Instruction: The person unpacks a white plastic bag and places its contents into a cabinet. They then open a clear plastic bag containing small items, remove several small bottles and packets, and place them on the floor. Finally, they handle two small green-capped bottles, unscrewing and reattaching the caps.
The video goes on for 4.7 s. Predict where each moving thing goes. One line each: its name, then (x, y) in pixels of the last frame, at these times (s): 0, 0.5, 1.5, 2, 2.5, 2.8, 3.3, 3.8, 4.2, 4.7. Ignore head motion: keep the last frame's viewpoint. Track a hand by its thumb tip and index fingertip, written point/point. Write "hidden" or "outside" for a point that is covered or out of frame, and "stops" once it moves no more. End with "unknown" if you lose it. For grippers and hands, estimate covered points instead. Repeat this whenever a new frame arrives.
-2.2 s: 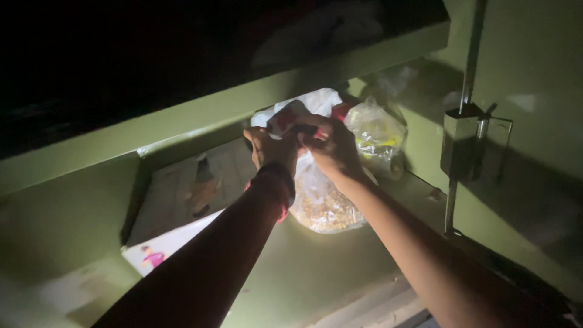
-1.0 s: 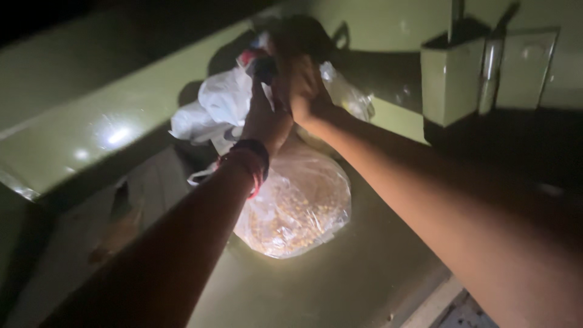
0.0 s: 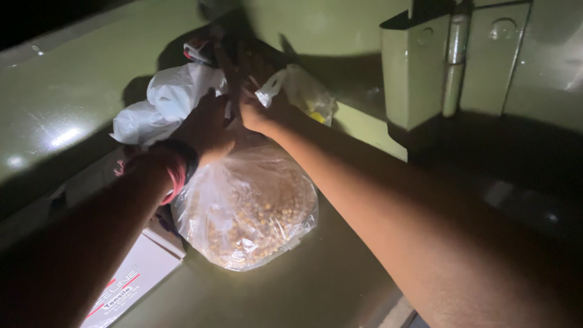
small dark and red packet: (206, 51) (193, 66) (207, 75) (212, 79) stops
knotted clear bag of grains: (250, 208) (250, 208) (245, 219) (262, 197) (258, 185) (253, 201) (229, 249) stops
left hand: (229, 133)/(229, 94) (230, 157)/(227, 133) (194, 197)/(168, 170) (112, 327)/(131, 261) outside/(120, 267) outside/(97, 308) outside unknown
right hand: (231, 95)/(223, 48) (205, 112)/(174, 71) (172, 153)/(174, 142) (201, 261)/(173, 237) (237, 214)/(224, 199) (219, 245)/(205, 225) outside unknown

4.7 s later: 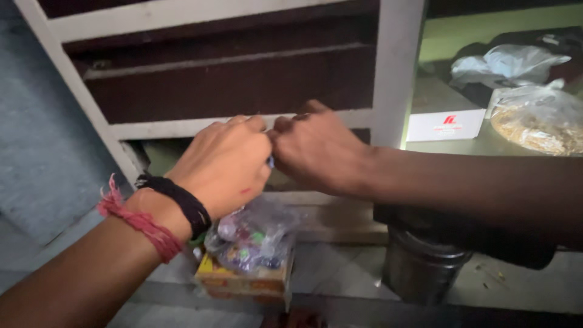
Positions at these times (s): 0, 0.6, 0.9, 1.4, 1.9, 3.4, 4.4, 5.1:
thin translucent plastic carry bag: (244, 223) (244, 223) (244, 223) (244, 223) (247, 217) (167, 322) outside outside
left hand: (261, 161)/(254, 161) (216, 209)/(210, 213) (217, 216)/(217, 205) (200, 222)/(203, 215) (221, 234)/(217, 198) outside outside (123, 318)/(128, 321)
right hand: (282, 161)/(286, 147) (236, 199)/(238, 193) (227, 210)/(233, 206) (251, 196)/(249, 173) (252, 201)/(261, 198) (137, 312)/(133, 310) outside (142, 310)/(152, 324)

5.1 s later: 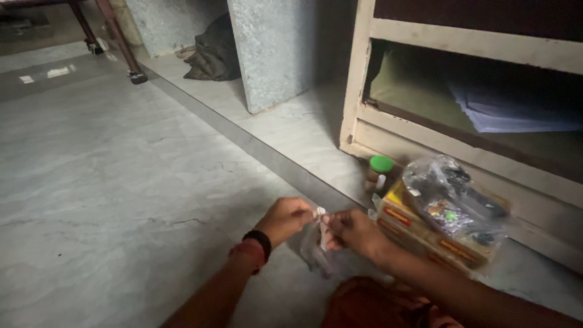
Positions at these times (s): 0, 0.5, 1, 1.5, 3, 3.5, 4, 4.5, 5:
thin translucent plastic carry bag: (317, 246) (327, 250) (327, 255) (315, 252) (298, 254) (299, 253) (299, 257) (311, 241) (318, 236)
small red packet: hidden hidden hidden hidden hidden (308, 269) (311, 268) (325, 256) (318, 261)
left hand: (313, 215)/(312, 219) (324, 236)/(323, 231) (320, 235)/(323, 231) (307, 231)/(310, 228) (311, 229)/(311, 213) (294, 227)/(297, 220) (306, 228)/(302, 230) (306, 206)/(303, 206) (294, 220)/(293, 218)
right hand: (325, 217)/(324, 233) (335, 229)/(338, 222) (340, 233)/(339, 228) (327, 237)/(330, 236) (329, 240)/(321, 227) (346, 236)/(349, 234) (332, 235)/(329, 217) (334, 212)/(341, 211) (349, 179)/(348, 179)

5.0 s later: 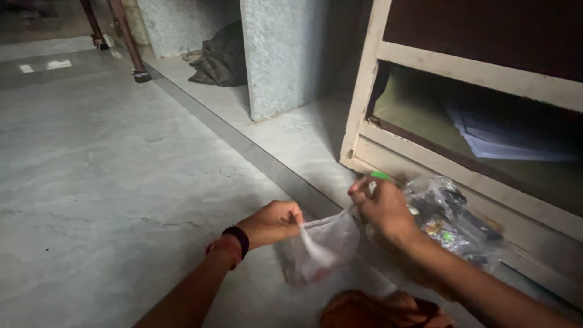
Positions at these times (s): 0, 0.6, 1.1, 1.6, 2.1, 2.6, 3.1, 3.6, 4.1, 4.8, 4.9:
thin translucent plastic carry bag: (321, 250) (307, 247) (307, 238) (313, 262) (316, 254) (313, 256) (327, 248) (363, 254) (341, 263) (332, 263) (330, 262)
small red packet: (319, 274) (310, 277) (306, 274) (304, 282) (309, 280) (311, 279) (318, 281) hidden hidden hidden hidden
left hand: (297, 231)/(296, 229) (289, 190)/(281, 207) (299, 189)/(294, 185) (325, 209)/(312, 188) (311, 200)/(310, 193) (300, 218)/(312, 181) (295, 230)/(300, 194) (358, 233)/(353, 228) (323, 300)/(327, 271) (328, 293)/(335, 281) (321, 315)/(318, 313)
right hand: (356, 194)/(354, 194) (350, 205)/(351, 199) (337, 198)/(335, 190) (324, 253)/(322, 253) (346, 236)/(349, 239) (312, 219)/(309, 220) (362, 268)/(345, 237) (341, 276)/(331, 259) (343, 321)/(334, 304) (342, 315)/(339, 301) (344, 312)/(342, 298)

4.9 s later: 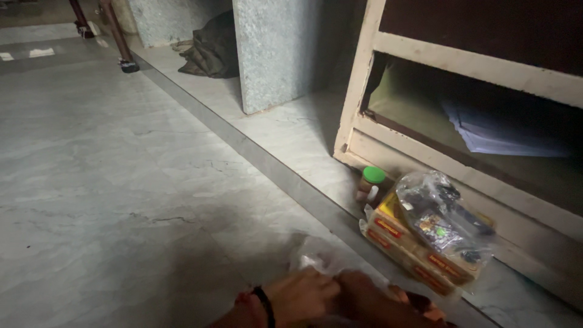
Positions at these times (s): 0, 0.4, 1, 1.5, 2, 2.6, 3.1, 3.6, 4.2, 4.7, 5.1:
thin translucent plastic carry bag: (319, 257) (311, 258) (323, 263) (320, 262) (309, 262) (308, 269) (308, 270) (316, 277) (312, 276) (315, 275) (317, 275)
clear packet of silver beads: hidden hidden hidden hidden hidden (315, 317) (313, 312) (332, 318) (330, 312) (325, 311) (325, 312)
left hand: (309, 310)/(306, 307) (303, 307)/(305, 306) (312, 282)/(311, 272) (310, 265)/(312, 262) (298, 297)/(305, 287) (296, 294)/(299, 291) (296, 295)/(298, 292) (304, 294)/(307, 291) (303, 300)/(299, 286) (302, 283)/(312, 285) (302, 287)/(309, 287)
right hand: (332, 306)/(331, 293) (323, 282)/(320, 263) (331, 294)/(327, 283) (354, 290)/(350, 279) (331, 303)/(328, 287) (327, 310)/(326, 297) (317, 315)/(322, 300) (348, 319)/(347, 305) (344, 305)/(340, 297) (340, 298)/(335, 294) (338, 299)/(332, 295)

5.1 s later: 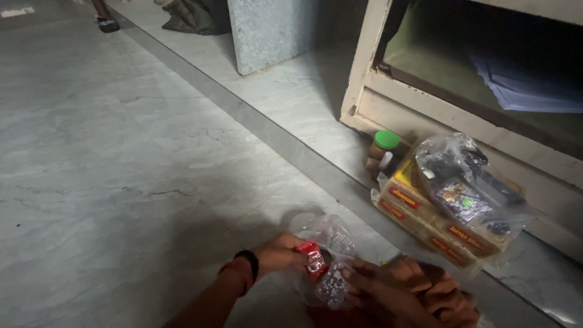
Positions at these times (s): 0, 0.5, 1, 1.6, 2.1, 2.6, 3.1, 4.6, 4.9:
thin translucent plastic carry bag: (324, 248) (324, 247) (326, 244) (313, 263) (311, 237) (304, 234) (325, 237) (351, 262) (343, 257)
small red packet: (312, 259) (312, 255) (310, 231) (287, 225) (261, 223) (242, 235) (255, 242) hidden hidden
clear packet of silver beads: (332, 285) (334, 282) (324, 264) (299, 230) (275, 225) (251, 239) (260, 246) hidden hidden
left hand: (309, 260)/(316, 260) (308, 252)/(308, 256) (309, 231)/(310, 228) (286, 222)/(289, 216) (256, 217)/(266, 212) (245, 235)/(240, 233) (253, 242)/(250, 239) (374, 233)/(376, 203) (326, 239)/(324, 221)
right hand: (347, 273)/(340, 267) (348, 269)/(346, 267) (341, 247)/(336, 244) (322, 229)/(316, 223) (312, 263)/(304, 250) (312, 253)/(307, 240) (319, 245)/(318, 232) (350, 251)/(347, 238) (347, 245)/(346, 242)

